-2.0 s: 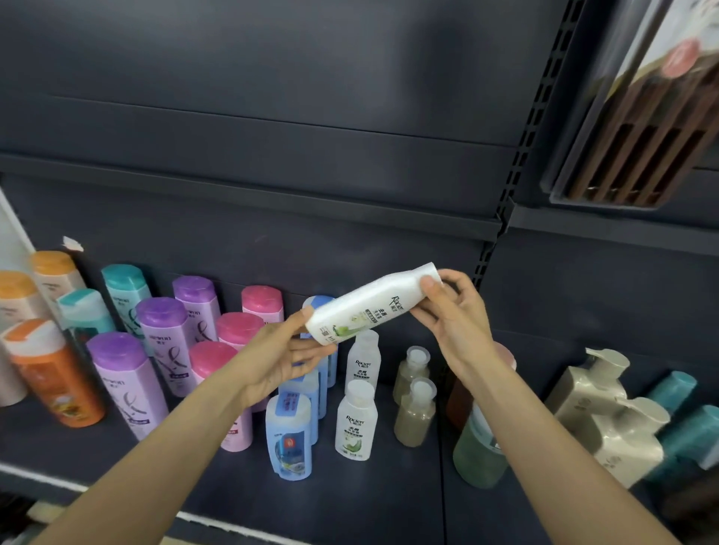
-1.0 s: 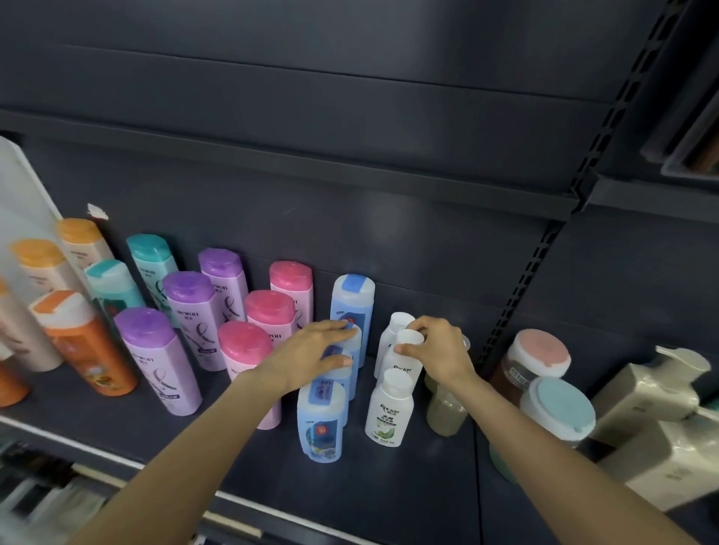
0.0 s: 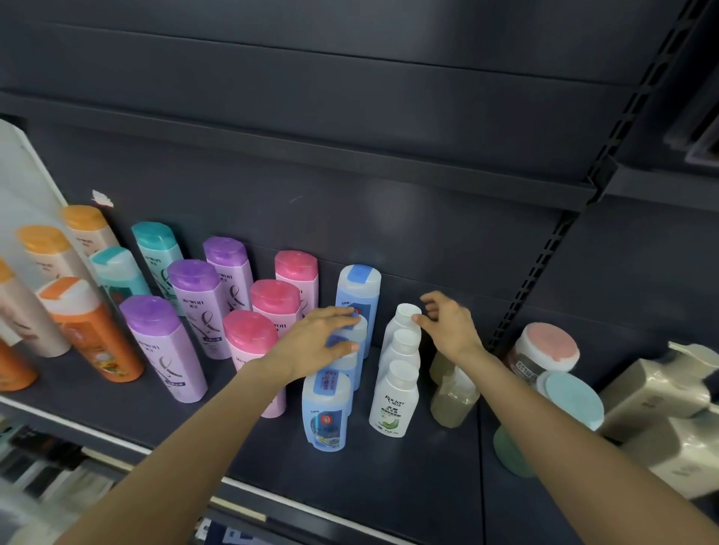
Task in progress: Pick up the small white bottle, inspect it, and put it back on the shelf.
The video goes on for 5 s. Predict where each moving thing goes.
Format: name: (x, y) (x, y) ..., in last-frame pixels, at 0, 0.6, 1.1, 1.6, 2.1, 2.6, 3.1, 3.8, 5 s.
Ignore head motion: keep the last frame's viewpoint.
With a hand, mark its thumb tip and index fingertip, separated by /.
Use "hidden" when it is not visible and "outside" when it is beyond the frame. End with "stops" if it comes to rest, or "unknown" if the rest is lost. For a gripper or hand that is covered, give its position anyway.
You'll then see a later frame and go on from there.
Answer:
small white bottle: (401, 324) (406, 318) (440, 270) (446, 270) (442, 289) (439, 290) (431, 288) (414, 314) (408, 321)
left hand: (355, 341)/(360, 312) (355, 342)/(359, 310) (394, 286)/(387, 270) (381, 256)/(392, 268) (378, 328)/(393, 260) (373, 308)/(381, 275) (369, 287)/(386, 313) (349, 341)/(353, 312) (263, 352)/(265, 319)
right hand: (415, 315)/(422, 298) (414, 299)/(412, 291) (488, 237)/(486, 226) (523, 261)/(511, 241) (511, 290)/(508, 257) (517, 273)/(496, 262) (491, 257)/(485, 245) (415, 302)/(416, 289) (342, 354)/(333, 337)

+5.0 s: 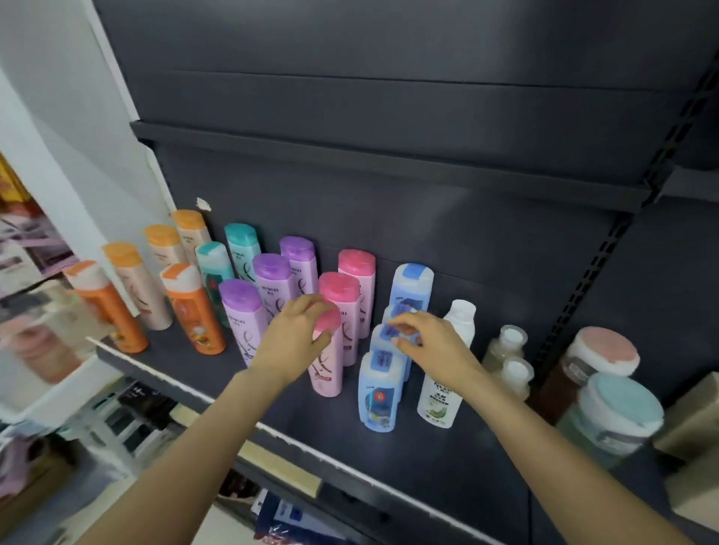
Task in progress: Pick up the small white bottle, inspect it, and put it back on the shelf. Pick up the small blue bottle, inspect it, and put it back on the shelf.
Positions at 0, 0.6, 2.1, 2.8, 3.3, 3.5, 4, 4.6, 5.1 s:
small blue bottle: (380, 392) (368, 384) (315, 318) (309, 306) (357, 324) (358, 350) (370, 393) stops
left hand: (329, 329)/(331, 303) (316, 336)/(327, 297) (235, 339)/(232, 277) (220, 301)/(239, 304) (298, 331)/(310, 339) (302, 323)/(313, 311) (313, 346)/(326, 306) (315, 326)/(326, 297) (318, 314)/(325, 300)
right hand: (396, 336)/(388, 321) (370, 356)/(378, 333) (380, 327)/(372, 301) (367, 316)/(376, 293) (371, 299)/(388, 286) (368, 322)/(384, 306) (372, 373)/(380, 353) (394, 333)/(403, 314) (385, 343)/(394, 324)

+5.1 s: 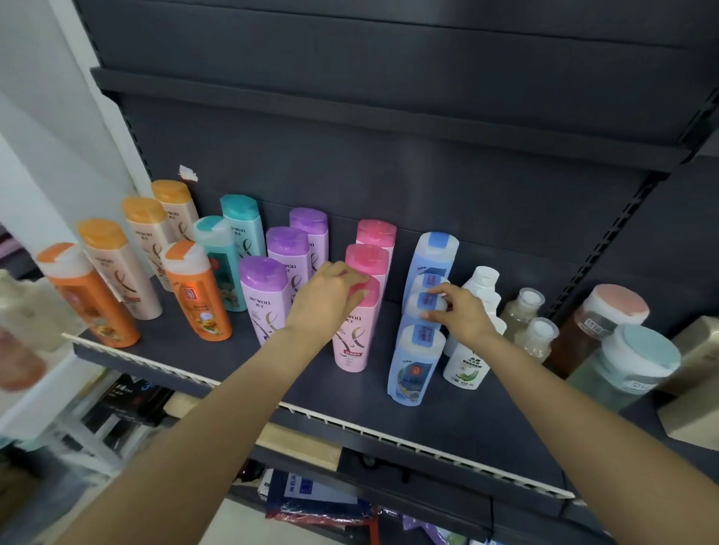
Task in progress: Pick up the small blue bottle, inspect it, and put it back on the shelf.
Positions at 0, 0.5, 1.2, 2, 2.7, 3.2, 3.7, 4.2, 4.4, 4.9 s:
small blue bottle: (421, 310) (450, 285) (472, 265) (434, 280) (437, 261) (439, 251) (457, 256) (427, 303) (425, 308) (426, 312)
left hand: (361, 289)/(364, 274) (362, 289)/(365, 273) (386, 259)/(392, 264) (368, 309)/(374, 253) (370, 264)/(380, 259) (378, 260)/(371, 238) (364, 291)/(368, 263) (366, 292)/(369, 273) stops
right hand: (424, 313)/(428, 294) (447, 247)/(453, 231) (506, 231)/(495, 224) (477, 264)/(483, 217) (493, 238)/(492, 238) (490, 227)/(480, 247) (481, 230)/(493, 221) (422, 295)/(423, 272) (424, 308)/(424, 284) (421, 314)/(422, 293)

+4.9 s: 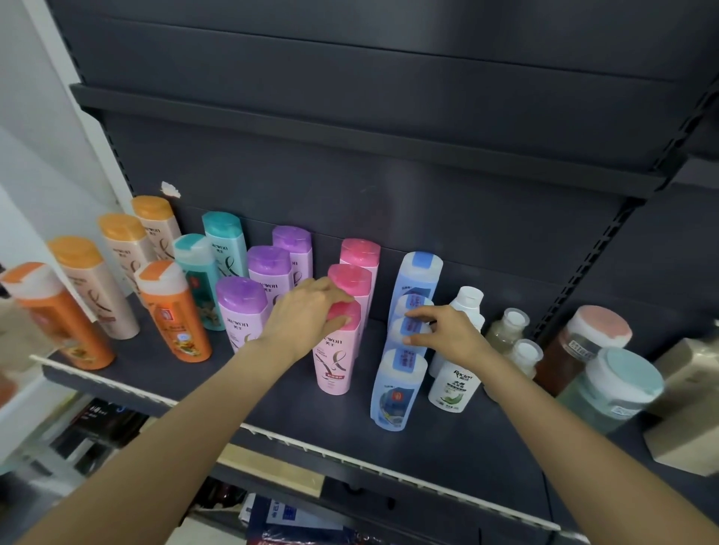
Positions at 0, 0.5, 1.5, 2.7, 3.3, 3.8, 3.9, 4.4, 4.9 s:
small blue bottle: (410, 307) (411, 308) (453, 259) (448, 258) (458, 264) (457, 265) (449, 270) (421, 302) (414, 306)
left hand: (347, 315)/(350, 295) (347, 316)/(348, 297) (419, 281)/(409, 242) (394, 293)/(396, 229) (415, 280)/(416, 277) (353, 290)/(359, 258) (352, 293)/(359, 261) (360, 296)/(362, 273) (359, 296)/(361, 273)
right hand: (403, 337)/(405, 314) (415, 314)/(415, 290) (490, 216)/(492, 197) (495, 272)/(505, 218) (518, 243)/(514, 225) (469, 244)/(485, 228) (458, 251)/(473, 236) (420, 293)/(426, 277) (412, 307)/(418, 290)

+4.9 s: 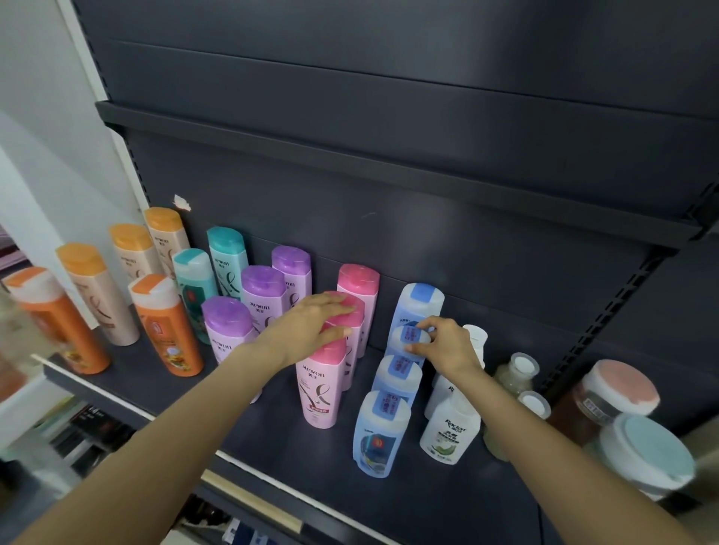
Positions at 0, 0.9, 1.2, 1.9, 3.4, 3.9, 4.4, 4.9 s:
large blue bottle: (416, 309) (413, 308) (420, 297) (459, 270) (423, 250) (418, 256) (419, 257) (412, 265)
left hand: (348, 328)/(354, 302) (351, 323)/(356, 298) (354, 321)/(354, 300) (409, 308)/(394, 279) (347, 280)/(351, 219) (372, 311)/(374, 248) (361, 269)/(370, 262) (378, 275)/(391, 249)
right hand: (406, 343)/(416, 325) (415, 305)/(422, 284) (424, 275)/(428, 251) (523, 223)/(521, 196) (479, 277)/(496, 221) (486, 243)/(490, 214) (492, 230)/(503, 229) (472, 227)/(483, 189)

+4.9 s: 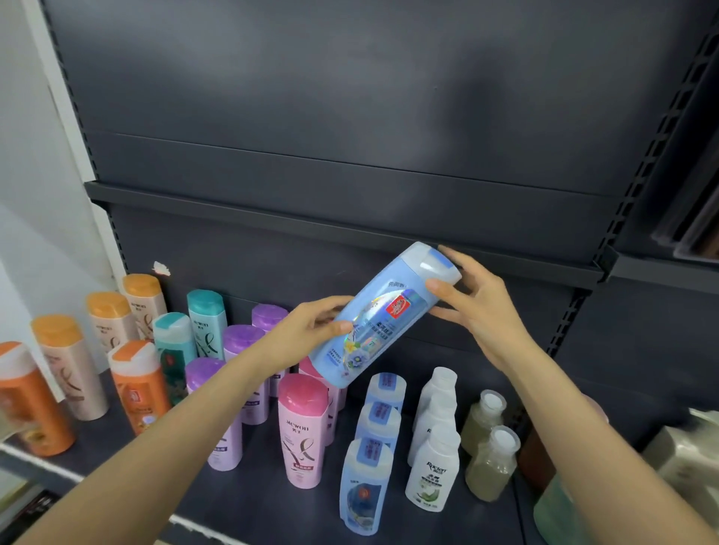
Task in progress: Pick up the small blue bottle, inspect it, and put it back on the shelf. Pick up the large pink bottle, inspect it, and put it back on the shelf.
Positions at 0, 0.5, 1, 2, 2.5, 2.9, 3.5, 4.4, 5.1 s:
large blue bottle: (383, 316) (404, 306) (395, 340) (389, 360) (405, 351) (405, 351) (405, 351) hidden hidden
large pink bottle: (303, 432) (303, 432) (303, 432) (303, 432) (303, 432) (298, 432) (272, 432) (261, 388) (253, 397)
left hand: (354, 327)/(364, 303) (342, 348)/(342, 319) (338, 377)/(339, 348) (340, 377)/(338, 348) (306, 363)/(311, 345) (226, 394)/(233, 355) (211, 404)/(227, 357) (211, 433)/(210, 375) (187, 461)/(204, 373)
right hand: (429, 282)/(434, 251) (417, 282)/(430, 245) (399, 325)/(402, 292) (399, 352)/(400, 329) (347, 355)/(344, 332) (286, 404)/(286, 366) (268, 403)/(288, 366) (282, 348)/(290, 349) (280, 391)/(299, 345)

